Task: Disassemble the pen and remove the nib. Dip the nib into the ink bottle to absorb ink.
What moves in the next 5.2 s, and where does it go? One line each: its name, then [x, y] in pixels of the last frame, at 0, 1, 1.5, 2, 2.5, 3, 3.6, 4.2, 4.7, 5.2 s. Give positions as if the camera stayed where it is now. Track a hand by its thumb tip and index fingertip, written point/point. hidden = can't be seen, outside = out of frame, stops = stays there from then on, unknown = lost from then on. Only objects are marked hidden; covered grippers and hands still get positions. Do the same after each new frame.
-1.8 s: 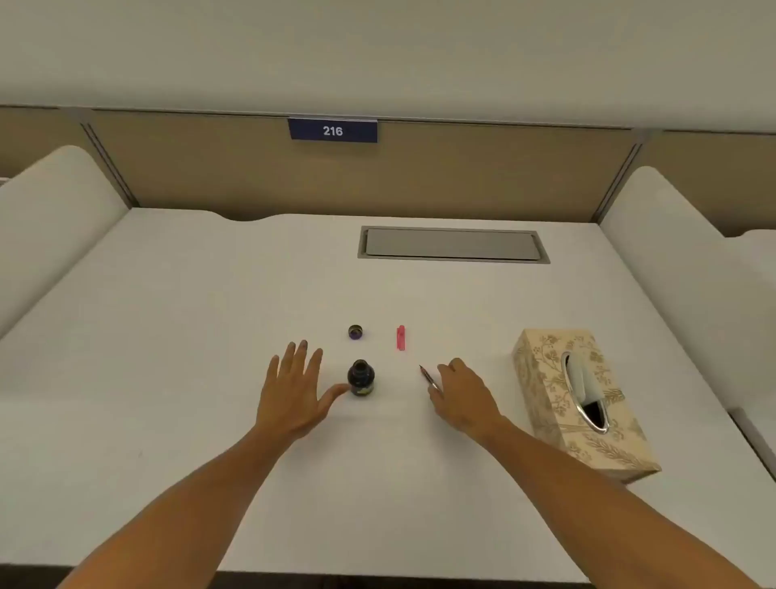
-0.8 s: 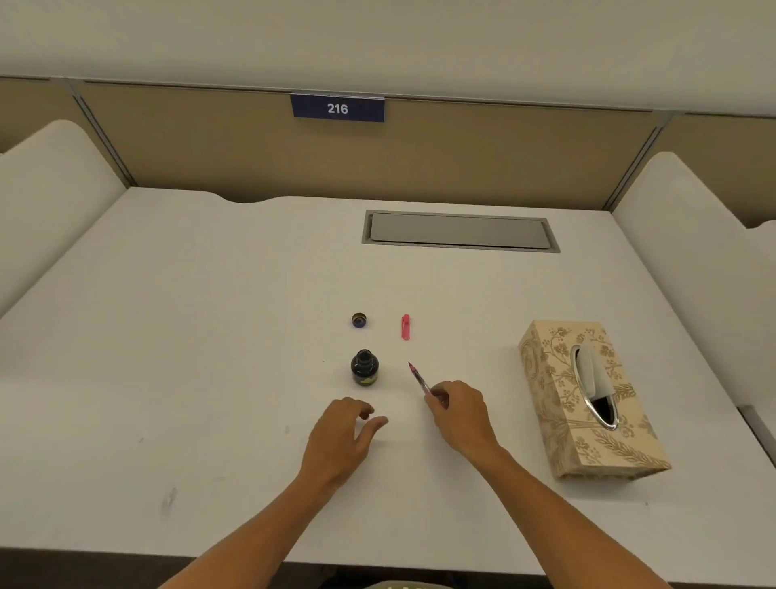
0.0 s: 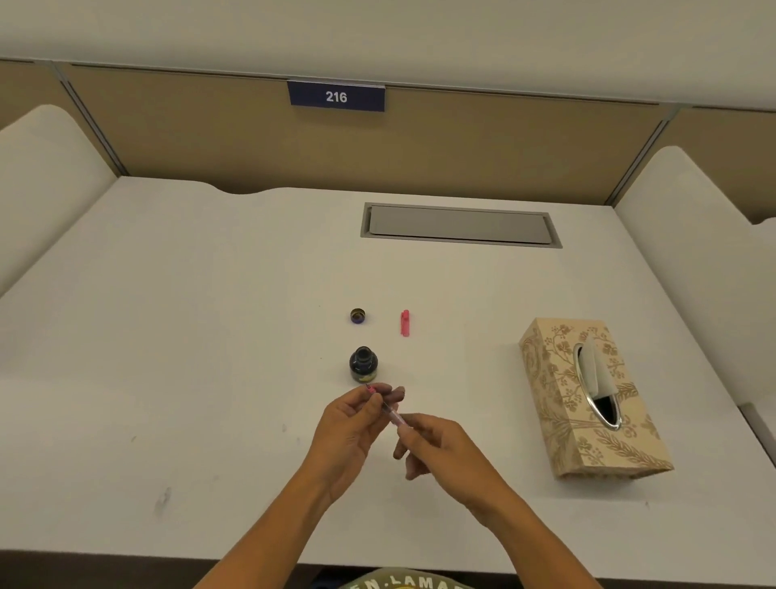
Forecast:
silver pen barrel: [401, 424] [404, 419] [408, 424] [410, 429] [408, 432] [408, 433] [416, 438] [468, 414] stops
left hand: [380, 395]/[391, 390] [368, 395]/[378, 389] [375, 399]/[383, 394] [376, 402]/[384, 397] [375, 402]/[382, 397] [377, 401]/[382, 396] [369, 395]/[375, 391] [347, 389]/[356, 382] [354, 391]/[363, 385] [362, 385]/[371, 382]
right hand: [400, 423]/[386, 419] [414, 420]/[405, 429] [420, 417]/[402, 447] [422, 420]/[402, 450] [416, 427]/[401, 450] [413, 432]/[404, 450] [421, 428]/[404, 448] [463, 412]/[464, 406] [459, 416]/[462, 409] [459, 419]/[467, 400]

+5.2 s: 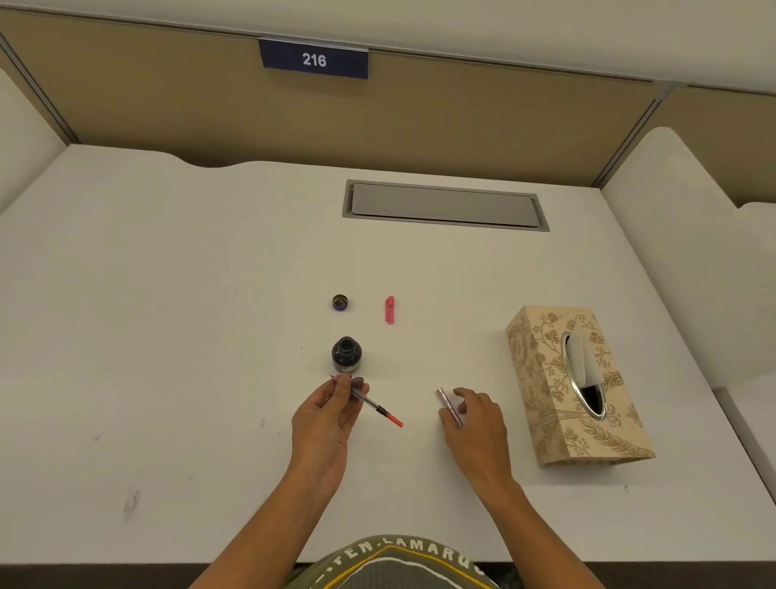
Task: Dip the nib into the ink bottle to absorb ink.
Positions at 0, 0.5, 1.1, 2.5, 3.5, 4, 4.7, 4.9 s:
pen nib section with red-tipped converter: [367, 401] [382, 401] [382, 391] [365, 347] [354, 328] [355, 329] [349, 333] [350, 334]
left hand: [346, 380]/[355, 376] [363, 375]/[370, 374] [372, 378]/[381, 376] [358, 346]/[378, 348] [352, 343]/[359, 321] [360, 336]/[359, 325] [355, 340]/[355, 331] [355, 339]/[354, 331]
right hand: [446, 410]/[454, 390] [395, 429]/[402, 415] [398, 421]/[398, 411] [370, 355]/[371, 348] [371, 318]/[369, 315] [364, 310]/[364, 309] [355, 315]/[353, 314] [354, 317]/[352, 315]

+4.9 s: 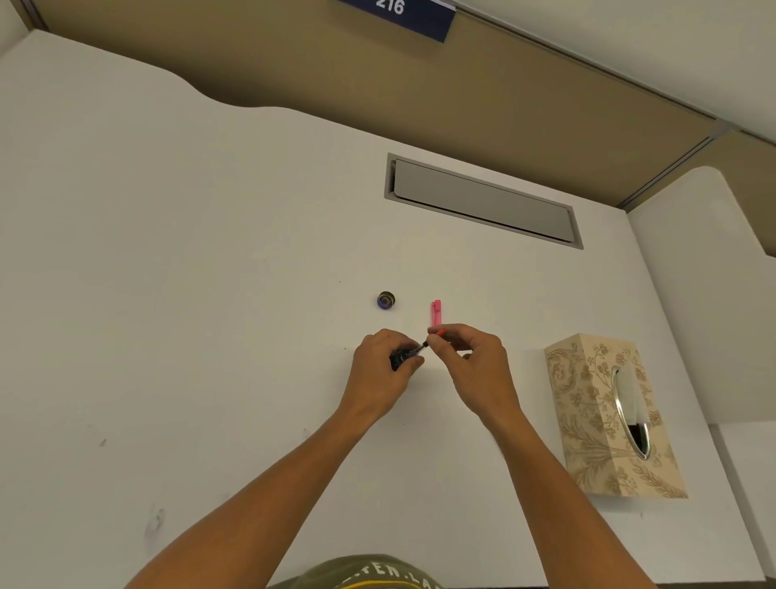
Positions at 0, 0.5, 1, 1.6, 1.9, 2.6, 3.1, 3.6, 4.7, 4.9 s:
right hand: [431, 333]/[428, 330] [431, 334]/[426, 331] [430, 333]/[427, 334] [427, 328]/[436, 335] [428, 336]/[436, 322] [439, 341]/[440, 339] [437, 334]/[456, 352] [431, 324]/[463, 361] [432, 332]/[464, 351] [428, 328]/[463, 353]

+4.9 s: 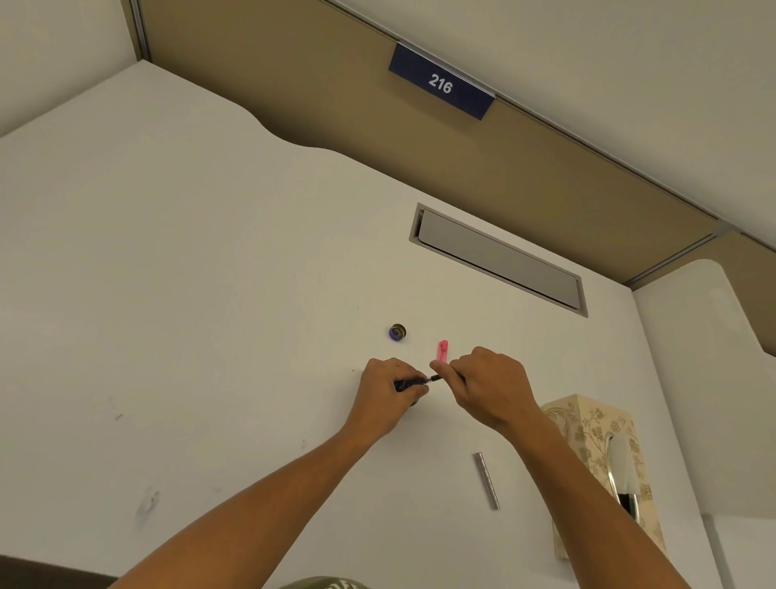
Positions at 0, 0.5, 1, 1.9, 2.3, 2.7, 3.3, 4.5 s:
right hand: [436, 361]/[464, 390] [447, 371]/[445, 366] [447, 370]/[464, 382] [436, 363]/[457, 378] [448, 368]/[448, 367] [448, 365]/[459, 379] [444, 357]/[469, 386] [441, 369]/[450, 374]

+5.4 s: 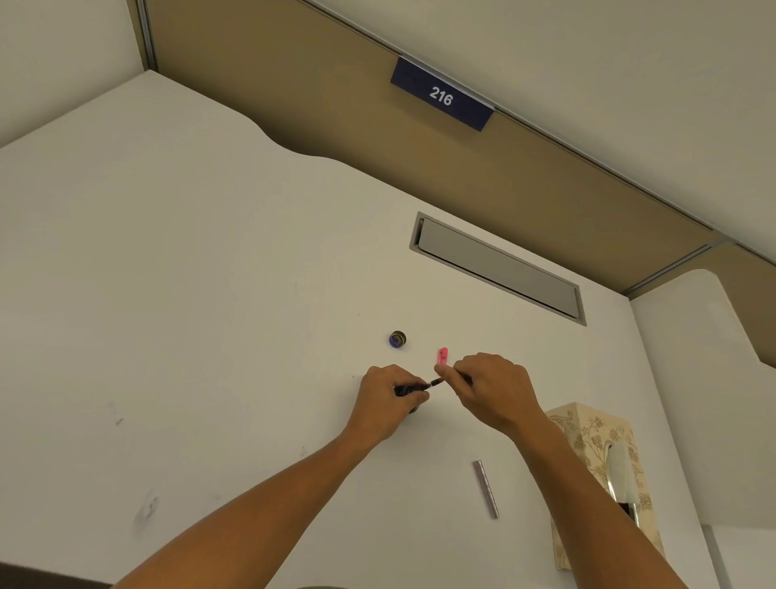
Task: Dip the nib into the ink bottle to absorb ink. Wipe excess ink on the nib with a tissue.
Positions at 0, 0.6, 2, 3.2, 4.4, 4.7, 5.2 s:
pen nib section with red-tipped converter: [426, 386] [424, 387] [432, 382] [416, 357] [416, 360] [410, 368] [411, 373]
left hand: [425, 392]/[425, 384] [425, 390]/[423, 379] [438, 384]/[434, 371] [423, 366]/[426, 357] [423, 373]/[427, 363] [419, 377]/[421, 369] [420, 378]/[425, 377]
right hand: [441, 364]/[470, 390] [434, 377]/[443, 383] [447, 370]/[455, 374] [525, 379]/[500, 377] [636, 459]/[636, 445] [636, 459]/[637, 462] [641, 472]/[634, 471]

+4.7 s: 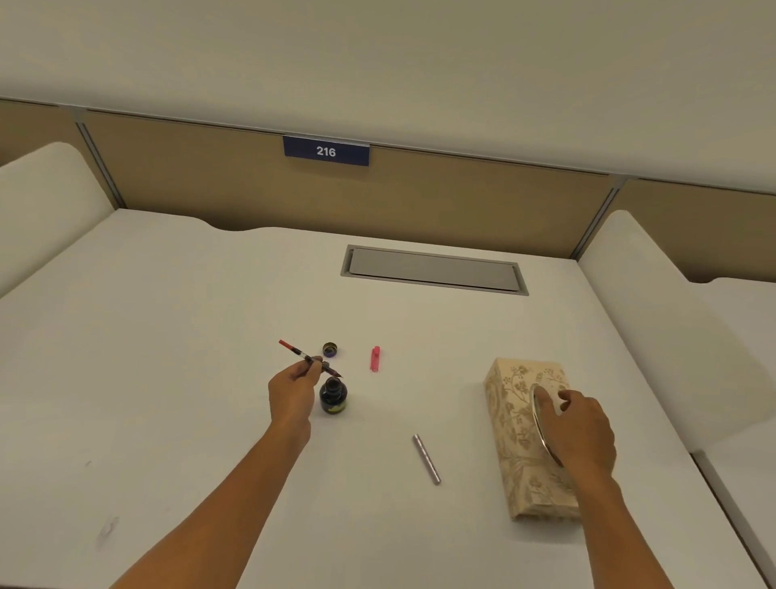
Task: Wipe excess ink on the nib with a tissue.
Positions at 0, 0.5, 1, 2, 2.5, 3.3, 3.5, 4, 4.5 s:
pen nib section with red-tipped converter: [310, 359] [309, 362] [305, 356] [301, 351] [327, 351] [331, 357] [331, 357] stops
white tissue: hidden [547, 410] [516, 376] [403, 374] [372, 369] [364, 369] [363, 372] [358, 388] [365, 387]
left hand: [319, 365]/[323, 359] [318, 365]/[325, 364] [315, 359]/[322, 358] [310, 353]/[316, 352] [336, 351]/[342, 349] [341, 358]/[344, 352] [342, 359]/[345, 353] [346, 360]/[350, 353] [352, 358]/[354, 355]
right hand: [542, 387]/[560, 394] [559, 400]/[559, 403] [532, 375]/[534, 362] [417, 364]/[417, 353] [383, 371]/[382, 356] [376, 360]/[370, 356] [383, 343]/[369, 358] [366, 374]/[368, 363] [375, 367]/[373, 358]

